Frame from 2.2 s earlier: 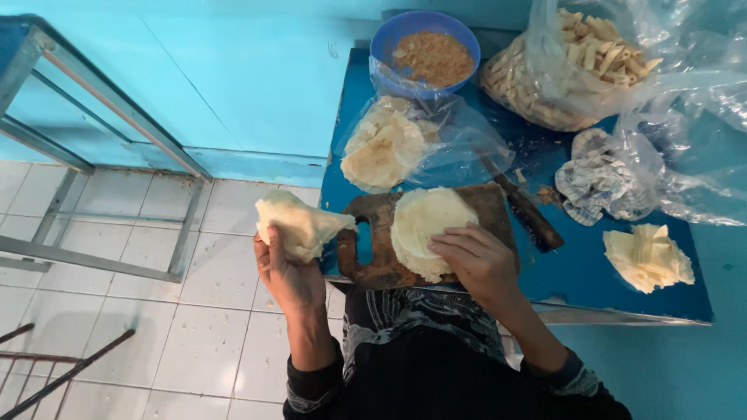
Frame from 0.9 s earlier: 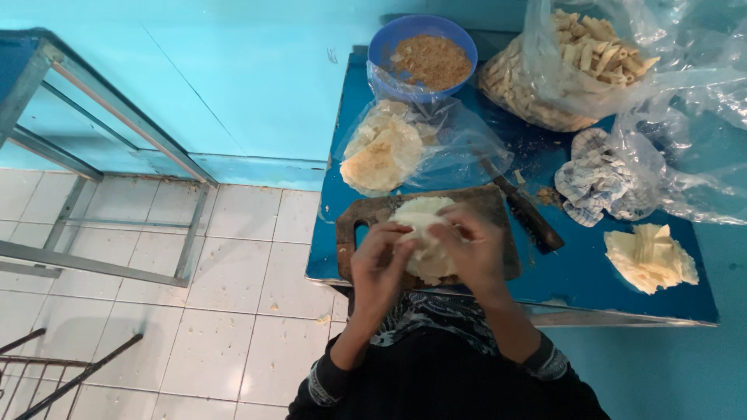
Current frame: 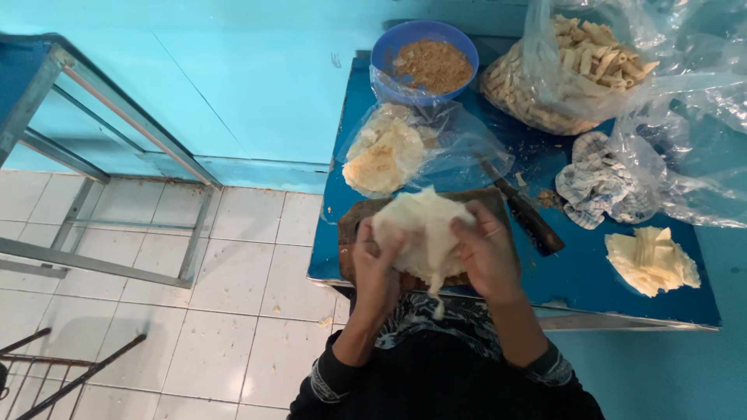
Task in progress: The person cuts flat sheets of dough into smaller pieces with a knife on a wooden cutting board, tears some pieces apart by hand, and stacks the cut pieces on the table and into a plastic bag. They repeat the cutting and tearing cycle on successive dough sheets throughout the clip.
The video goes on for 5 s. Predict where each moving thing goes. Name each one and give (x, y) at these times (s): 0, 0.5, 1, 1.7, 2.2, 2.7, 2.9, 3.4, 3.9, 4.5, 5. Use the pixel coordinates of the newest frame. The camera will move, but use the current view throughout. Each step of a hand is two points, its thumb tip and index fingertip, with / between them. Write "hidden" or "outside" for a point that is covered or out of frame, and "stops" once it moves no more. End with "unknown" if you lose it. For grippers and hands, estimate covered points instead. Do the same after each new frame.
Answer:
small clear plastic bag: (451, 144) (451, 144) (451, 144) (451, 144) (451, 144) (451, 144) (444, 125) (437, 128) (437, 132) (483, 113) (499, 120)
stack of browned round dough sheets: (382, 156) (382, 156) (382, 156) (382, 156) (382, 156) (382, 156) (382, 156) (382, 156) (382, 156) (335, 135) (400, 167)
thin round dough sheet: (409, 233) (323, 218) (317, 229) (433, 243) (439, 239) stops
thin round dough sheet: (444, 231) (537, 207) (432, 233) hidden hidden hidden hidden hidden hidden hidden hidden
left hand: (397, 232)/(391, 224) (308, 215)/(309, 199) (297, 226)/(306, 208) (401, 233)/(416, 228) (423, 241)/(412, 204) (430, 180)/(409, 157) (424, 142)/(416, 137) (420, 117)/(423, 120) (372, 157)/(352, 147) (318, 131)/(308, 130) (373, 179)/(377, 157)
right hand: (456, 222)/(457, 213) (568, 185)/(564, 178) (444, 255)/(432, 246) (465, 243)/(463, 200) (450, 229)/(460, 199) (468, 171)/(460, 134) (460, 154)/(452, 135) (405, 136)/(410, 118) (411, 120)/(401, 127) (480, 113)/(468, 113) (560, 175)/(557, 164)

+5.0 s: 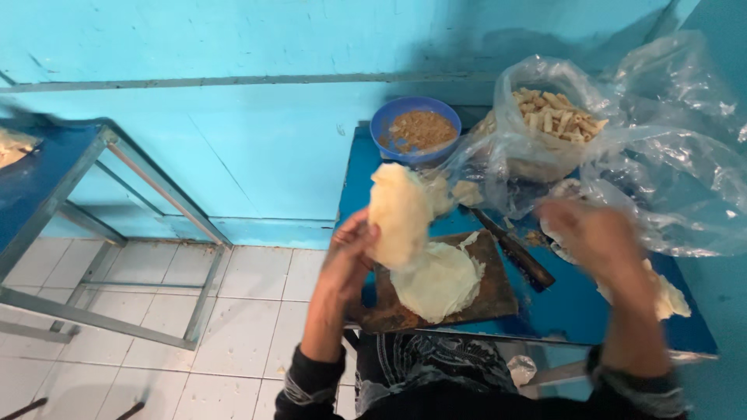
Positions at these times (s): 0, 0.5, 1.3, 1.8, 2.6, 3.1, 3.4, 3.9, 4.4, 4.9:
stack of browned round dough sheets: (398, 217) (413, 263) (416, 268) (328, 214) (383, 202) stops
thin round dough sheet: hidden hidden (456, 268) (531, 250) (400, 274) (411, 280) (411, 278) (415, 278) stops
left hand: (374, 229)/(377, 210) (388, 260)/(409, 247) (371, 256)/(407, 246) (297, 220)/(309, 203) (341, 253)/(396, 227) (413, 306)/(415, 249) (415, 298)/(419, 264) (407, 291)/(411, 293) (413, 300)/(417, 287) (404, 281)/(404, 275)
right hand: (542, 219)/(539, 210) (412, 269)/(411, 258) (451, 257)/(446, 244) (541, 248)/(537, 234) (434, 293)/(439, 279) (425, 285)/(430, 268) (429, 289)/(432, 275) (424, 286)/(426, 270) (430, 283)/(433, 267) (436, 271)/(440, 268)

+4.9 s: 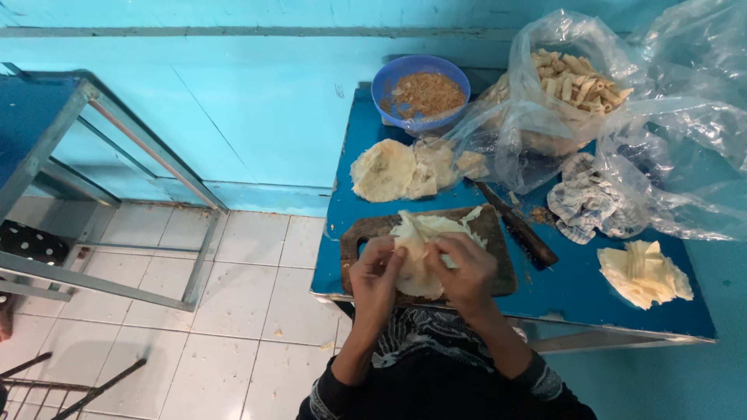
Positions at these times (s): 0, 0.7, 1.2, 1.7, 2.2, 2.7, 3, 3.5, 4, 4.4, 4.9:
thin round dough sheet: (417, 252) (415, 250) (446, 247) (420, 254) (435, 252) (425, 251) (425, 249) (425, 251) (426, 247) (401, 246) (310, 245)
thin round dough sheet: hidden hidden hidden hidden hidden hidden hidden hidden hidden (459, 238) (503, 192)
left hand: (402, 253)/(403, 247) (375, 237)/(382, 236) (398, 250)/(383, 223) (369, 246)/(406, 233) (381, 256)/(396, 256) (407, 252)/(410, 248) (421, 264)/(423, 258) (418, 250)/(427, 250) (412, 252)/(409, 237) (380, 241)/(385, 231) (290, 243)/(300, 230)
right hand: (436, 244)/(440, 241) (453, 231)/(442, 224) (462, 231)/(458, 218) (456, 245)/(461, 219) (464, 238)/(464, 216) (436, 233)/(448, 212) (436, 253)/(443, 243) (436, 253)/(439, 249) (448, 233)/(447, 220) (474, 226)/(469, 219) (501, 234)/(491, 222)

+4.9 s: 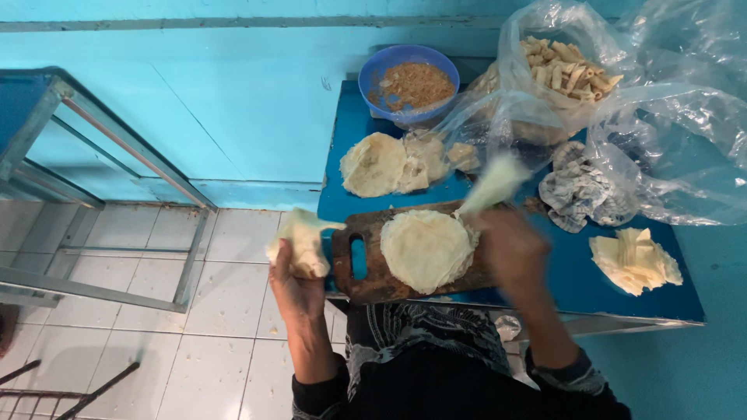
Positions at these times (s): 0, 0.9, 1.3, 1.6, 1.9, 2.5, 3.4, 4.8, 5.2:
thin round dough sheet: (301, 243) (398, 245) (406, 247) (413, 250) (397, 253) (304, 248) (363, 245) (419, 252) (418, 258)
thin round dough sheet: (495, 184) (431, 236) (431, 236) (431, 236) (431, 236) (431, 236) hidden hidden hidden
thin round dough sheet: hidden hidden hidden hidden (432, 249) (530, 217) (427, 247) hidden hidden
left hand: (280, 242)/(290, 228) (369, 249)/(387, 239) (383, 261)/(403, 249) (409, 270)/(408, 252) (370, 254)/(373, 252) (274, 256)/(286, 240) (334, 243)/(351, 229) (400, 263)/(399, 253) (401, 267)/(400, 259)
right hand: (493, 225)/(482, 214) (402, 297)/(408, 265) (400, 280)/(415, 252) (428, 257)/(425, 256) (460, 243)/(446, 234) (545, 206)/(544, 190) (437, 272)/(435, 245) (435, 249)/(446, 233) (427, 261)/(428, 250)

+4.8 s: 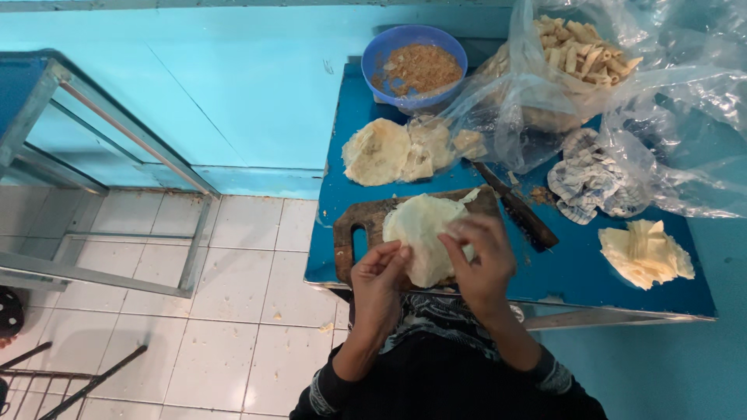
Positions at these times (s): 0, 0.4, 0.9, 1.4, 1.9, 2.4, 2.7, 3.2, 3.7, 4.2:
thin round dough sheet: (423, 241) (421, 247) (417, 249) (417, 249) (421, 250) (422, 251) (418, 247) (418, 248) (416, 242) (404, 250)
left hand: (403, 252)/(402, 242) (404, 256)/(403, 248) (410, 262)/(409, 261) (410, 259)/(403, 254) (410, 265)/(405, 252) (410, 267)/(403, 263) (414, 262)/(402, 258) (412, 258)/(391, 247) (394, 238)/(390, 222) (379, 226)/(383, 218)
right hand: (439, 239)/(451, 222) (430, 251)/(432, 240) (428, 257)/(438, 240) (428, 253)/(447, 235) (430, 252)/(446, 240) (431, 252)/(457, 234) (429, 252)/(457, 235) (426, 249)/(444, 229) (442, 216)/(442, 204) (422, 245)/(424, 203)

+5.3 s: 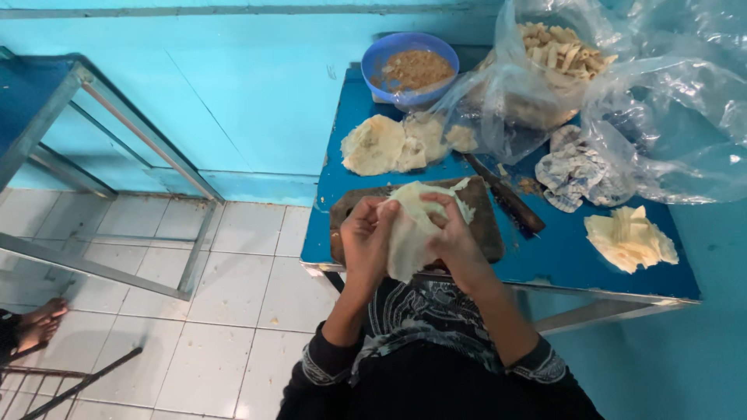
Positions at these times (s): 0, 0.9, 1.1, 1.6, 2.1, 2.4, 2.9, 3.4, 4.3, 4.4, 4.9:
kitchen knife with dark handle: (505, 196) (505, 196) (505, 196) (505, 196) (512, 189) (534, 205) (447, 224) (443, 240) (435, 233) (433, 229) (441, 247)
thin round dough sheet: (412, 233) (423, 221) (419, 221) (425, 223) stops
left hand: (393, 204)/(395, 204) (408, 222)/(414, 215) (400, 245)/(409, 231) (418, 282)/(413, 241) (417, 268)/(421, 242) (409, 262)/(420, 244) (406, 262)/(412, 247) (412, 248)/(431, 211) (402, 250)/(439, 215) stops
right hand: (434, 230)/(422, 205) (440, 228)/(436, 217) (451, 236)/(441, 225) (466, 237)/(448, 220) (537, 211)/(536, 179) (557, 235)/(564, 207) (476, 281)/(475, 243) (476, 297)/(463, 262) (460, 282)/(443, 241) (459, 270)/(439, 231) (475, 306)/(452, 261)

